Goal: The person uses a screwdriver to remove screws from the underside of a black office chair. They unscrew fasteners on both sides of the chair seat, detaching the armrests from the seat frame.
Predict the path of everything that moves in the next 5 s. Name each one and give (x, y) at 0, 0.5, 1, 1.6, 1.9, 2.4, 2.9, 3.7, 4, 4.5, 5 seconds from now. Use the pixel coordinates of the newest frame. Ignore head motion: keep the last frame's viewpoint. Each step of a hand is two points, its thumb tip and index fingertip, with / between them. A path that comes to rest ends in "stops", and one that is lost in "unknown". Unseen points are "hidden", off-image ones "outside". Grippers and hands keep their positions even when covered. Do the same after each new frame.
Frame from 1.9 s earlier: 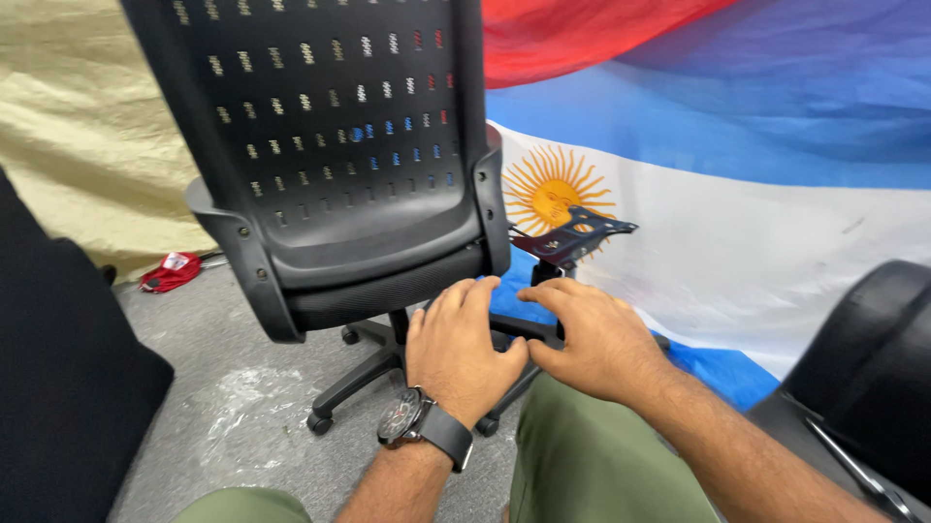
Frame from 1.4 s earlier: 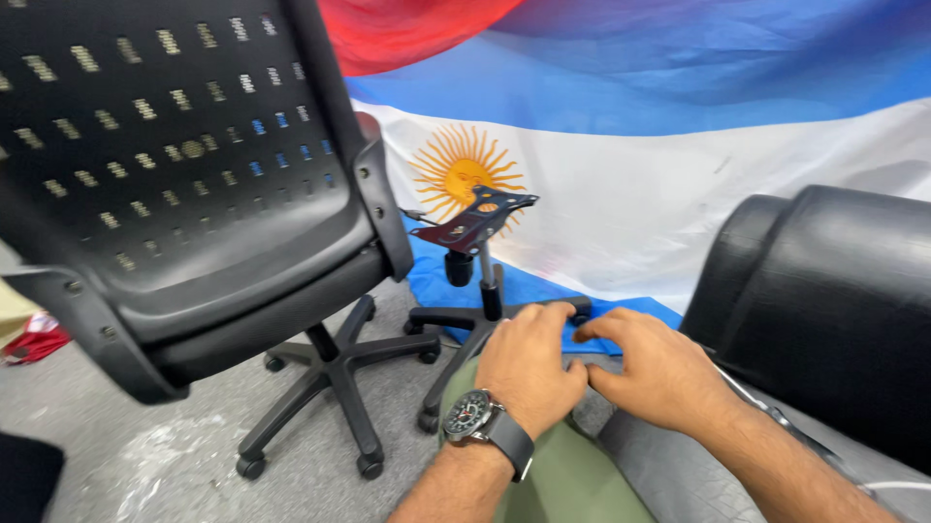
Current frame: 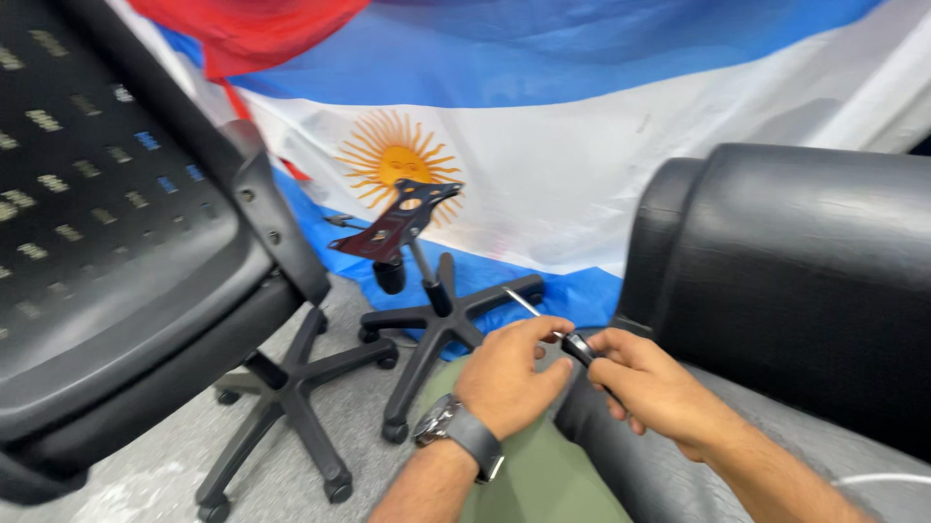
black office chair with perforated back: (102, 269) (102, 269) (102, 269) (421, 172) (423, 171) (406, 188) (399, 211) stops
black-handled screwdriver: (576, 346) (478, 328) (463, 310) (427, 303) (416, 307) (414, 313) (404, 314) (395, 311) (394, 303) (390, 303) (385, 305)
left hand: (569, 366)/(566, 329) (482, 344)/(483, 317) (376, 300)/(344, 256) (344, 275)/(311, 262) (382, 286)/(324, 282) (419, 325)/(361, 328) (358, 297)/(344, 296) (355, 295)/(316, 319) (356, 294)/(317, 319) (354, 300)/(325, 326) (357, 300)/(323, 325)
right hand: (590, 372)/(584, 359) (485, 363)/(489, 355) (466, 342)/(473, 330) (435, 339)/(437, 326) (427, 340)/(432, 329) (434, 344)/(434, 330) (431, 345)/(419, 336) (421, 321)/(420, 347) (432, 330)/(424, 291) (417, 305)/(407, 316) (422, 334)/(409, 295)

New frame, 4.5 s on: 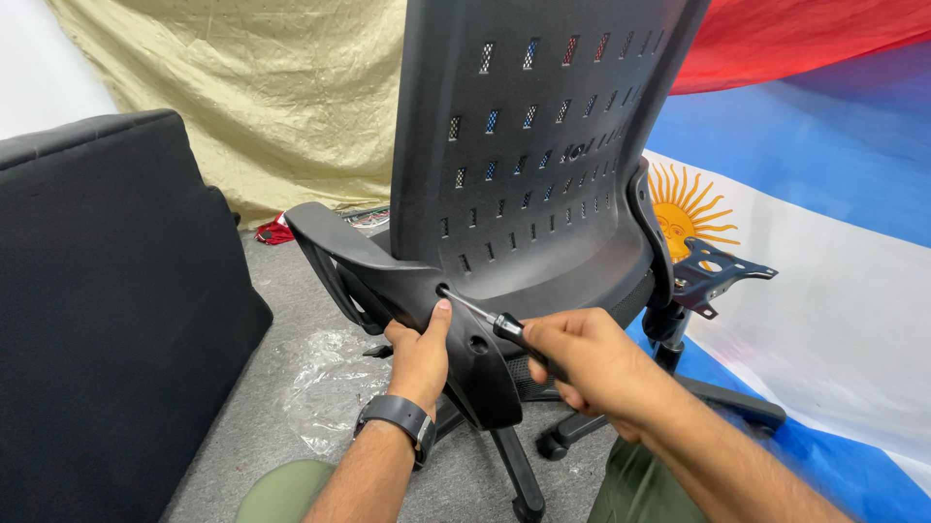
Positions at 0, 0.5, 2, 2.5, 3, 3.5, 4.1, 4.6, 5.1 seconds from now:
left hand: (442, 305)/(402, 323) (445, 306)/(401, 323) (441, 303)/(425, 311) (441, 304)/(417, 315) (435, 300)/(433, 315) (460, 293)/(471, 311) (460, 294)/(460, 303) (456, 296)/(466, 301) (453, 291)/(458, 299)
right hand: (524, 330)/(505, 336) (526, 361)/(513, 316) (549, 332)/(518, 313) (527, 348)/(507, 311) (532, 345)/(516, 315) (536, 317)/(510, 323) (520, 355)/(498, 313) (538, 337)/(513, 335) (538, 345)/(522, 313)

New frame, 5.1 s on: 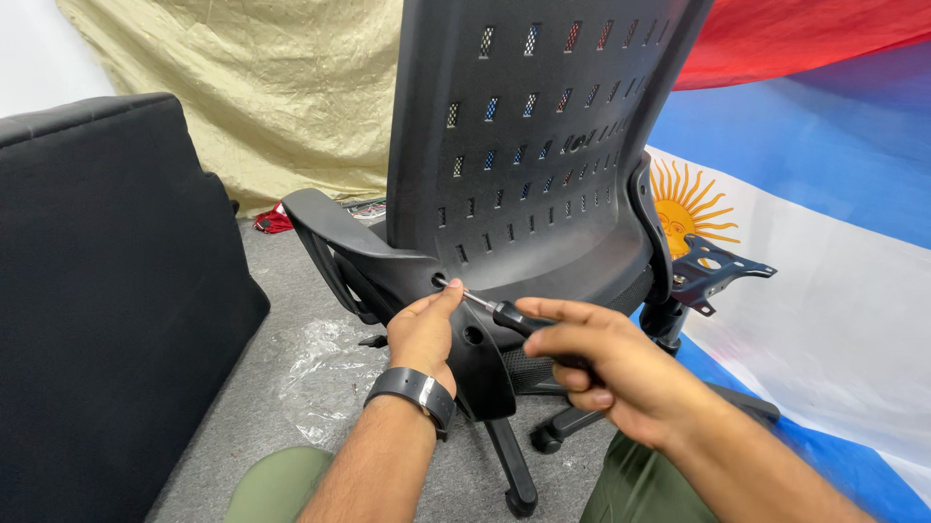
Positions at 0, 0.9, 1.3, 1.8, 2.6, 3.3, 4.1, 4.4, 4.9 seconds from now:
right hand: (541, 337)/(525, 305) (558, 312)/(524, 334) (543, 361)/(516, 314) (551, 314)/(527, 321) (553, 317)/(522, 320) (545, 323)/(528, 293) (541, 327)/(523, 300) (547, 321)/(524, 312) (541, 334)/(521, 307)

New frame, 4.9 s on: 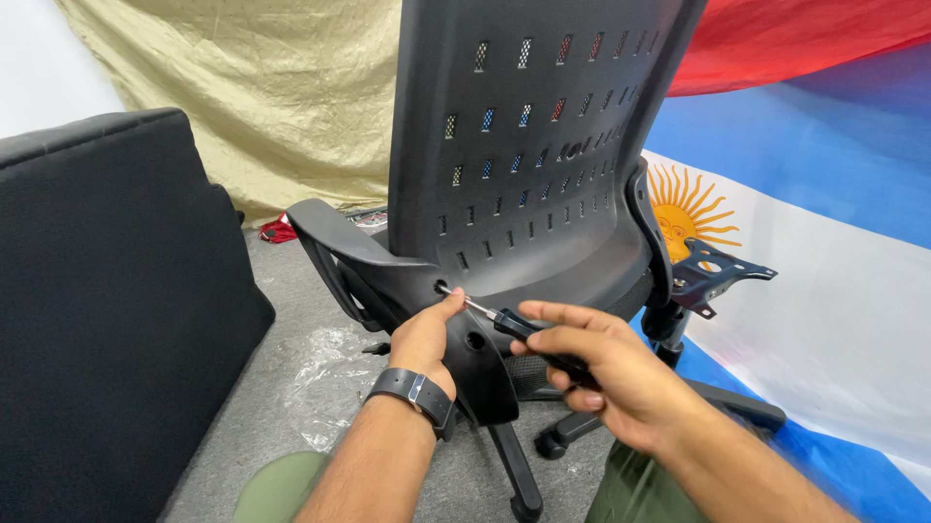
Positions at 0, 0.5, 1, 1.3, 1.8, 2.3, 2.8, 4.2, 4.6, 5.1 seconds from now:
right hand: (539, 337)/(519, 311) (536, 355)/(518, 312) (550, 333)/(516, 320) (522, 336)/(503, 306) (557, 319)/(513, 329) (528, 373)/(507, 318) (545, 337)/(509, 331) (554, 351)/(523, 313) (553, 325)/(523, 315) (545, 360)/(516, 322)

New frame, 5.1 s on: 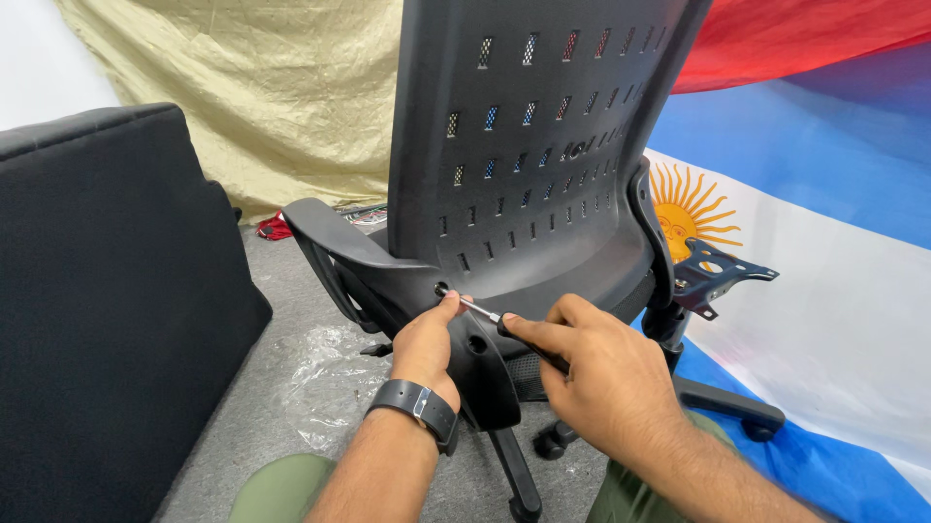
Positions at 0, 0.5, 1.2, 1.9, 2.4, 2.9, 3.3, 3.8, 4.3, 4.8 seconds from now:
right hand: (546, 363)/(517, 324) (544, 334)/(527, 354) (555, 339)/(520, 334) (512, 371)/(508, 318) (536, 360)/(517, 313) (550, 347)/(520, 321) (533, 355)/(514, 313) (567, 340)/(521, 337) (538, 381)/(511, 321) (565, 352)/(528, 348)

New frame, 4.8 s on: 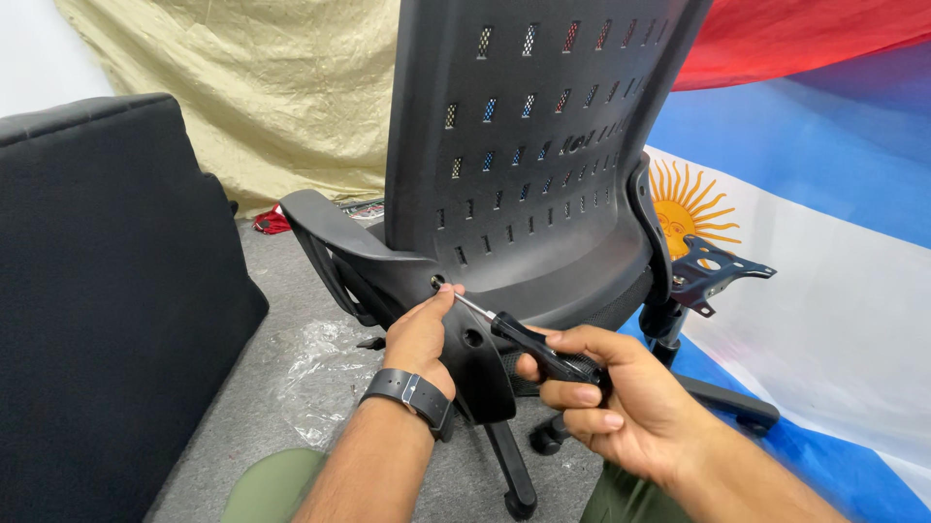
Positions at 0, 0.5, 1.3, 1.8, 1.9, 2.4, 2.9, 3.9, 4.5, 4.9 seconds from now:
right hand: (562, 345)/(525, 341) (554, 367)/(506, 312) (535, 375)/(506, 323) (550, 347)/(517, 346) (542, 338)/(517, 353) (530, 354)/(517, 306) (542, 330)/(518, 328) (535, 360)/(527, 325) (560, 334)/(521, 332) (544, 359)/(508, 322)

